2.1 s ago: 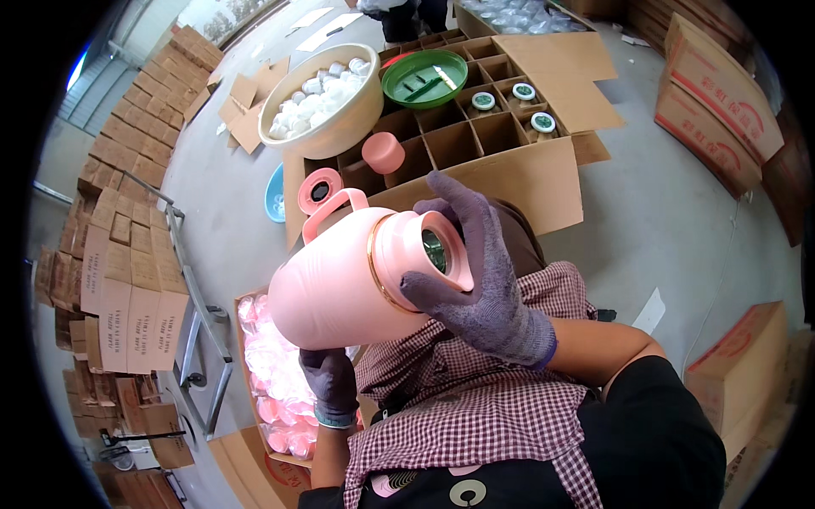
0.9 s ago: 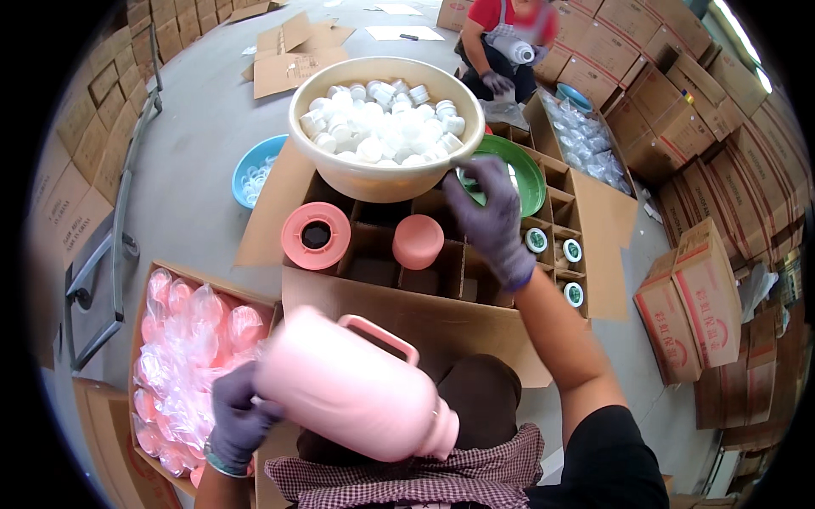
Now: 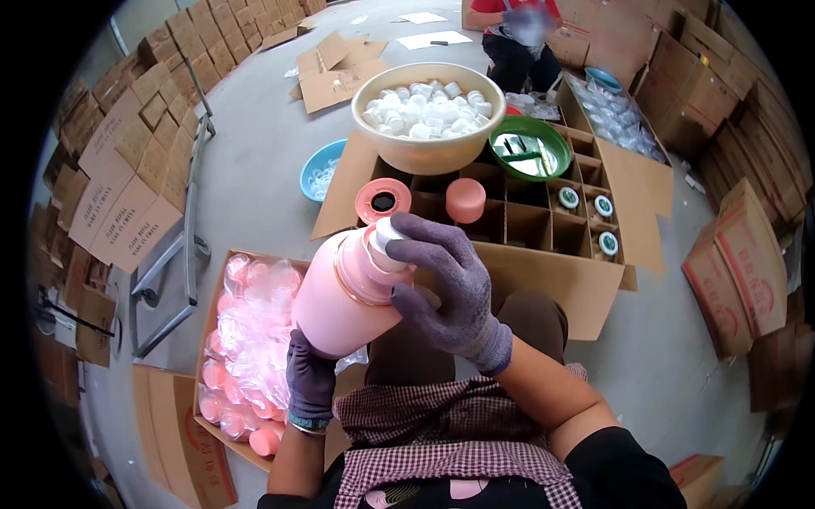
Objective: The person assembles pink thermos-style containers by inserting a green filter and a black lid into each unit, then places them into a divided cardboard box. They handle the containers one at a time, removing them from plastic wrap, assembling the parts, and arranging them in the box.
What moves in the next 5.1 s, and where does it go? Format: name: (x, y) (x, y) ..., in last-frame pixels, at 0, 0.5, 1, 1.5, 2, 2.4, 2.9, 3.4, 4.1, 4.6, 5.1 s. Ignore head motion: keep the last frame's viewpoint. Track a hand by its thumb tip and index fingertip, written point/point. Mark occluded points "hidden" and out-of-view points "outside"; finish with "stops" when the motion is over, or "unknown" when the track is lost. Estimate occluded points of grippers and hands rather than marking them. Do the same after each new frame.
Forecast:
pink thermos body with handle: (346, 293) (339, 321) (316, 287) (361, 304) (387, 330) (372, 315) (436, 307) (412, 326) (405, 339) (484, 391) (465, 355)
white thermos stopper: (388, 237) (384, 282) hidden hidden hidden hidden hidden hidden hidden hidden hidden
pink cup-shaped cap: (466, 200) (466, 200) (419, 233) (489, 303) (487, 337) (517, 359) (519, 335) (506, 340) (494, 344) hidden hidden
left hand: (291, 332)/(317, 310) (278, 355)/(297, 340) (262, 325)/(273, 313) (267, 325)/(278, 312) (300, 368)/(298, 347) (282, 336)/(301, 333) (341, 312)/(341, 301) (312, 311)/(330, 304) (316, 318)/(332, 325) (492, 369)/(489, 350) (411, 228)/(394, 205)
right hand: (390, 291)/(397, 244) (428, 300)/(438, 249) (428, 266)/(423, 202) (506, 348)/(485, 278) (506, 317)/(475, 350) (591, 400)/(524, 321) (551, 350)/(514, 308) (551, 380)/(527, 321) (493, 397)/(521, 321) (566, 452)/(558, 446) (484, 364)/(487, 331)

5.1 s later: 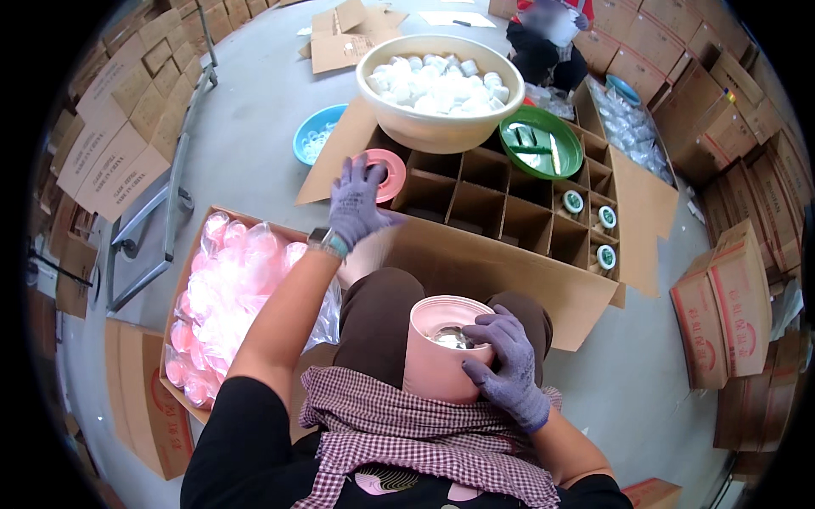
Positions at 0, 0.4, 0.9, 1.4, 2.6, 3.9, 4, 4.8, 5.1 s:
pink thermos body with handle: (443, 356) (458, 356) (455, 361) (459, 374) (449, 374) (465, 424) (469, 420) (450, 413) (450, 413)
pink round base with black center: (379, 174) (414, 179) (472, 322) (477, 336) (466, 331) (482, 391) (486, 387) (469, 355) (469, 355)
left hand: (402, 206)/(389, 179) (397, 192)/(399, 177) (442, 322)/(455, 303) (438, 334)/(453, 297) (411, 343)/(422, 319) (416, 442)/(417, 447) (416, 440)/(417, 445) (396, 425)/(392, 414) (400, 432)/(401, 410)
right hand: (462, 367)/(469, 332) (519, 316)/(523, 268) (487, 308)/(473, 303) (509, 327)/(481, 312) (460, 379)/(464, 311) (408, 443)/(399, 430) (403, 434)/(394, 419) (452, 419)/(452, 407) (446, 418)/(442, 406)

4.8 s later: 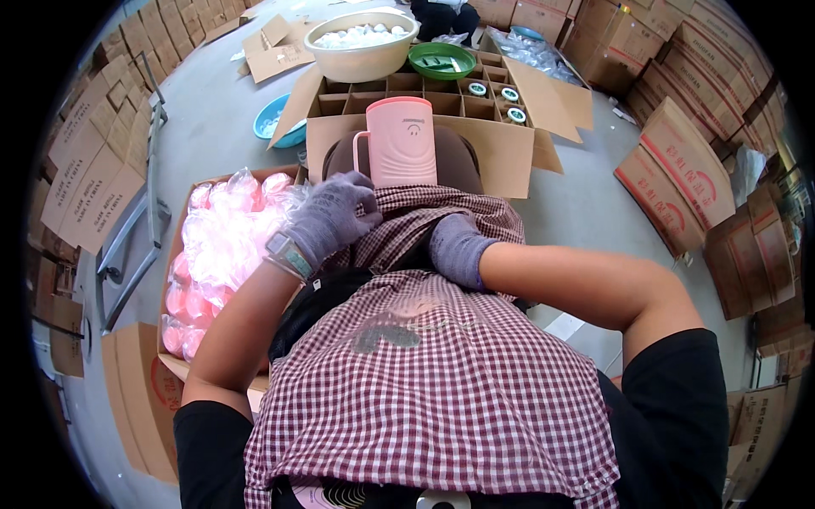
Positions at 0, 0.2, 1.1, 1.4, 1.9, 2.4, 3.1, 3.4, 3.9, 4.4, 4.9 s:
black smartphone with charm: hidden hidden hidden hidden hidden hidden (399, 237) (425, 248) (439, 183) (601, 113) (627, 155)
left hand: (374, 218)/(368, 209) (382, 243)/(378, 227) (375, 220)/(370, 217) (372, 219)/(365, 214) (374, 214)/(367, 209) (366, 209)/(358, 206) (377, 251)/(376, 243) (366, 240)/(360, 234) (362, 228)/(359, 224) (408, 239)/(408, 218) (374, 223)/(387, 215)
right hand: (431, 250)/(428, 247) (425, 247)/(419, 245) (441, 264)/(439, 256) (444, 262)/(441, 255) (442, 253)/(438, 246) (432, 254)/(428, 249) (407, 247)/(411, 244) (456, 241)/(454, 229) (458, 204)/(465, 179) (627, 142)/(629, 108) (647, 171)/(661, 139)

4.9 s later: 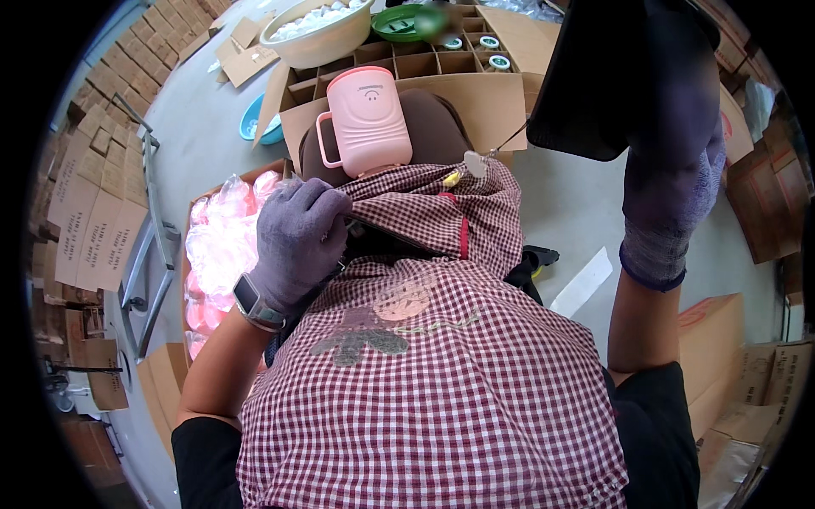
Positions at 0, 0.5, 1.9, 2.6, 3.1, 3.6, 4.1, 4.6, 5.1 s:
pink thermos body with handle: (369, 123) (369, 123) (366, 153) (378, 142) (377, 134) (386, 127) (402, 146) (388, 154) (389, 164)
pink round base with black center: (359, 73) (359, 73) (366, 80) (376, 95) (385, 100) (400, 86) (426, 101) (390, 139) (393, 139)
black smartphone with charm: (605, 76) (514, 43) (329, 14) stops
green-handled two-prong wrench: (400, 25) (400, 25) (400, 25) (400, 25) (407, 30) (414, 39) (437, 70) (369, 90) (400, 39)
left hand: (335, 212)/(345, 202) (389, 252)/(393, 254) (351, 161)/(373, 124) (355, 141)/(325, 120) (374, 137)/(350, 107) (401, 130)/(374, 84) (427, 160)/(404, 101) (342, 124)/(371, 111) (355, 143)/(367, 124)
right hand: (645, 98)/(654, 53) (554, 44)/(551, 34) (392, 127)/(312, 105) (378, 105)/(367, 82) (416, 31)/(412, 30) (396, 39)/(425, 55) (422, 83)/(436, 88) (363, 68)/(351, 60) (370, 35)/(369, 25)

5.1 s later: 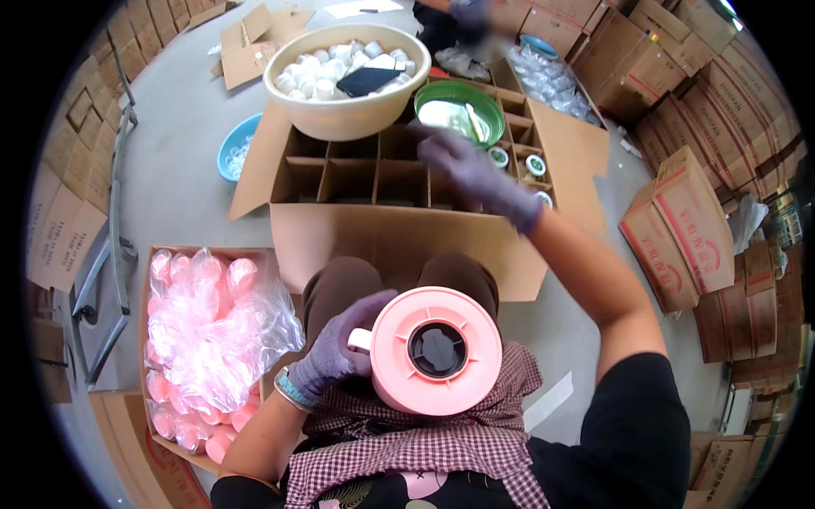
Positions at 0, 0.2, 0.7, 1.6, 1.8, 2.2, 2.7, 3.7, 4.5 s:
pink thermos body with handle: (423, 369) (424, 373) (416, 398) (408, 379) (398, 396) (427, 376) (416, 391) (438, 348) (419, 361)
pink round base with black center: (436, 350) (440, 353) (449, 353) (415, 338) (434, 359) (452, 331) (444, 385) (464, 322) (419, 311)
green-handled two-prong wrench: (468, 165) (468, 137) stops
left hand: (396, 362)/(398, 295) (388, 366)/(412, 314) (391, 392)/(393, 328) (407, 395)/(388, 312) (385, 403)/(410, 316) (439, 375)/(416, 317) (401, 394)/(422, 335) (417, 353)/(401, 313) (409, 304)/(429, 273)
right hand: (435, 165)/(433, 134) (476, 454)/(391, 421) (426, 445)/(363, 396) (429, 409)/(371, 286) (472, 439)/(362, 321) (444, 371)/(404, 302) (468, 446)/(384, 412) (474, 367)/(461, 285) (453, 378)/(408, 333)

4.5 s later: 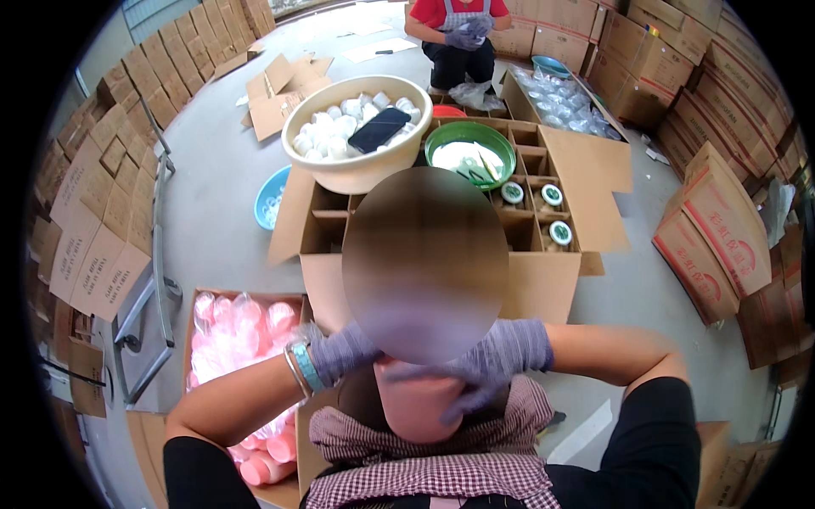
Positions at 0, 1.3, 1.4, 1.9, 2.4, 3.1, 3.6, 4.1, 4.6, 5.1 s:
pink thermos body with handle: (420, 401) (414, 343) (413, 346) (429, 355) (425, 389) (427, 377) (437, 392) (432, 383) (462, 405) (459, 410)
pink cup-shaped cap: hidden hidden hidden (409, 428) (414, 451) hidden hidden hidden hidden hidden
pink round base with black center: (420, 356) (417, 339) (415, 341) (441, 295) (430, 326) (429, 327) (450, 356) (442, 334) (489, 385) (489, 393)
green-handled two-prong wrench: (472, 174) (472, 174) (472, 174) (472, 174) (472, 174) (472, 174) (477, 186) (488, 165) (547, 364) (517, 369)
left hand: (418, 349)/(435, 320) (470, 339)/(475, 330) (481, 342)/(484, 330) (387, 277)/(401, 282) (403, 367)/(401, 317) (408, 367)/(400, 324) (460, 420)/(430, 369) (417, 382)/(418, 333) (498, 437)/(489, 417) (497, 452)/(491, 426)
right hand: (447, 418)/(400, 377) (401, 404)/(348, 390) (388, 416)/(334, 392) (470, 325)/(463, 301) (467, 342)/(454, 321) (487, 194)/(475, 175) (481, 191)/(478, 182) (474, 160)/(484, 153) (524, 326)/(513, 350) (503, 383)/(499, 371)

